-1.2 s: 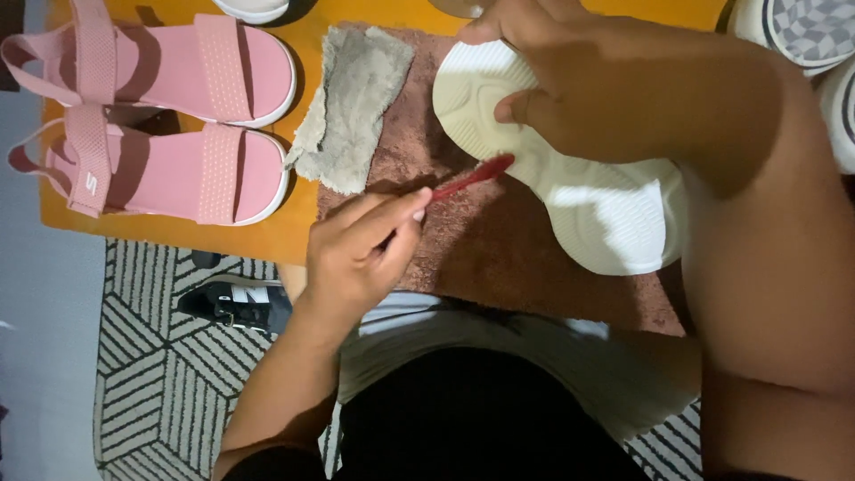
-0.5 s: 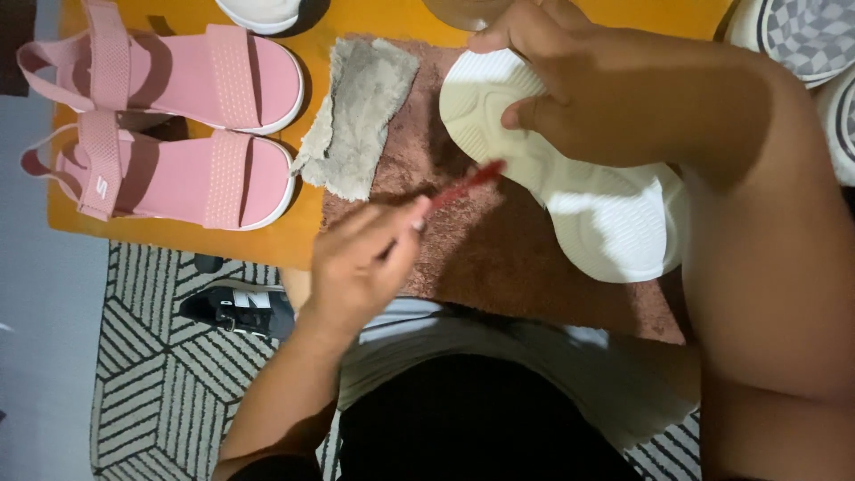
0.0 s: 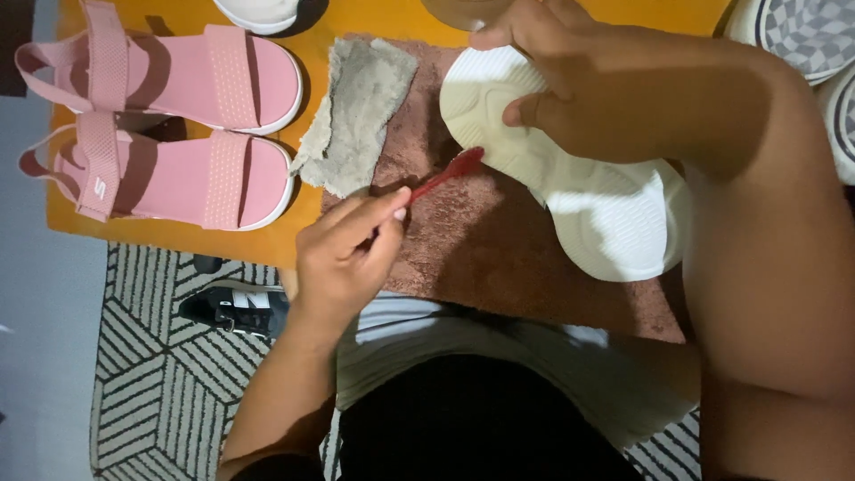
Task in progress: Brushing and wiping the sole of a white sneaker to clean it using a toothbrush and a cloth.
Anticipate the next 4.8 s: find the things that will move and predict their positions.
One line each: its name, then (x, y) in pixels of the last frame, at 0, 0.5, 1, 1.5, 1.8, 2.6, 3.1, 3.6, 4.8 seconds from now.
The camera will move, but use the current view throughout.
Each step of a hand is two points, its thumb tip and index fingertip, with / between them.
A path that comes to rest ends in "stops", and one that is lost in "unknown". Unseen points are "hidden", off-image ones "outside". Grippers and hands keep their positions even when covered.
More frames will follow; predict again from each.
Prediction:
red toothbrush: (432, 183) (439, 187) (447, 191) (424, 175) (416, 168) (421, 176) (436, 187) (414, 171) (418, 170)
left hand: (401, 226)/(407, 205) (399, 223)/(406, 200) (406, 221)/(414, 199) (397, 219)/(402, 194) (391, 211)/(395, 186) (388, 212)/(393, 187) (398, 221)/(406, 198) (388, 211)/(392, 190) (392, 211)/(397, 187)
right hand: (509, 113)/(483, 38) (511, 116)/(486, 40) (511, 116)/(483, 40) (506, 119)/(484, 39) (511, 118)/(484, 39) (512, 118)/(483, 39) (511, 117)/(484, 39) (508, 117)/(483, 39) (521, 97)/(487, 32)

